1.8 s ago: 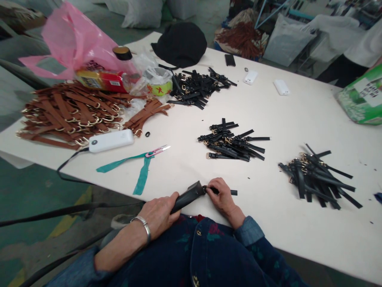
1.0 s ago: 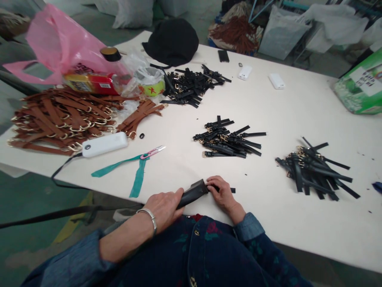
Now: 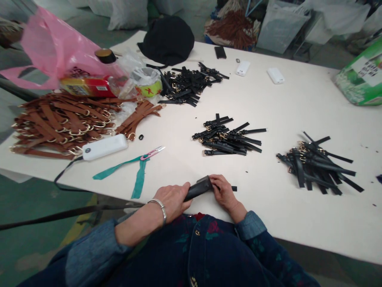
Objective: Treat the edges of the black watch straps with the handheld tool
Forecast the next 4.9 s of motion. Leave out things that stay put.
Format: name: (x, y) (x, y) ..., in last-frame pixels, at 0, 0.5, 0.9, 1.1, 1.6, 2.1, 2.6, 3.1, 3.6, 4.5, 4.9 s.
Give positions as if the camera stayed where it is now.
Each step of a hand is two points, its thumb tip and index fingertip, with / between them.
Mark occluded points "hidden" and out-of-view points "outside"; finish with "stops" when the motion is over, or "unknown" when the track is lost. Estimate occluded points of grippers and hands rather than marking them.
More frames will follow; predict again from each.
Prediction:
black handheld corded tool: (197, 189) (189, 189) (188, 186) (182, 185) (166, 183) (179, 193) (191, 188) (190, 187) (187, 188) (190, 186) (184, 188)
black watch strap with buckle: (218, 187) (217, 187) (216, 187) (215, 188) (201, 186) (211, 188) (214, 188) stops
left hand: (190, 200)/(186, 194) (183, 199)/(178, 194) (182, 196)/(178, 191) (177, 196)/(172, 191) (159, 197)/(155, 192) (172, 205)/(169, 200) (184, 200)/(181, 193) (184, 198)/(181, 190) (178, 199)/(176, 191) (184, 196)/(180, 191) (178, 199)/(174, 193)
right hand: (213, 185)/(208, 182) (213, 186)/(207, 183) (213, 187)/(206, 183) (209, 192)/(205, 184) (197, 191)/(192, 184) (205, 191)/(201, 181) (208, 190)/(205, 183) stops

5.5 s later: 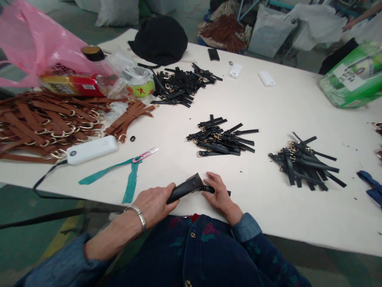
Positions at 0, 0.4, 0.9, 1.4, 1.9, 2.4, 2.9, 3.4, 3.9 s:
black handheld corded tool: (185, 188) (195, 189) (204, 188) (203, 188) (187, 181) (193, 196) (188, 194) (200, 192) (194, 196)
black watch strap with buckle: (212, 190) (217, 189) (221, 189) (221, 189) (210, 191) (214, 193) (214, 193) (220, 193) (218, 193)
left hand: (178, 201)/(173, 195) (188, 200)/(183, 195) (198, 199)/(195, 190) (196, 200)/(193, 191) (181, 193)/(175, 188) (186, 207)/(181, 202) (182, 206)/(176, 202) (194, 203)/(188, 197) (189, 207)/(184, 202)
right hand: (205, 193)/(204, 181) (216, 194)/(215, 183) (220, 194)/(218, 184) (221, 192)/(218, 185) (218, 194)/(214, 191) (217, 195)/(214, 194) stops

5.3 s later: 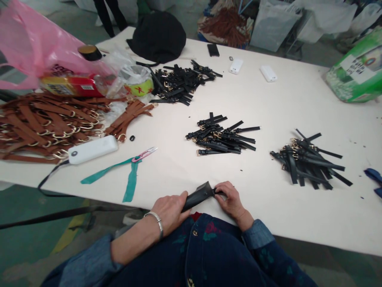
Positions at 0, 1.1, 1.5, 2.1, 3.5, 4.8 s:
black handheld corded tool: (196, 197) (184, 193) (179, 197) (186, 194) (175, 198) hidden
black watch strap with buckle: (218, 192) (210, 191) (208, 191) (213, 190) (233, 175) hidden
pile of black watch straps: (220, 136) (220, 136) (220, 136) (220, 136) (220, 136) (199, 151)
left hand: (189, 209)/(185, 204) (177, 205)/(172, 201) (173, 211)/(168, 207) (179, 206)/(175, 204) (169, 210)/(166, 205) unknown
right hand: (216, 195)/(215, 194) (217, 194)/(212, 189) (212, 190)/(212, 188) (215, 194)/(214, 191) (233, 180)/(234, 173) (202, 147)/(201, 133)

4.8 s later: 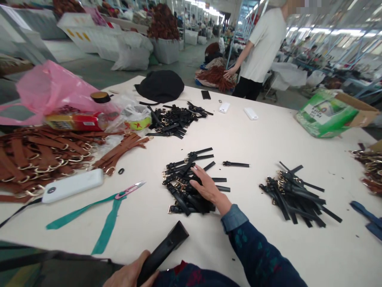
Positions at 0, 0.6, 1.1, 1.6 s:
black handheld corded tool: hidden hidden (164, 263) (149, 267)
black watch strap with buckle: (236, 164) (199, 152) hidden hidden
right hand: (193, 182)/(193, 168) (201, 153)/(201, 151) (186, 177)/(183, 172) (181, 225)/(179, 216)

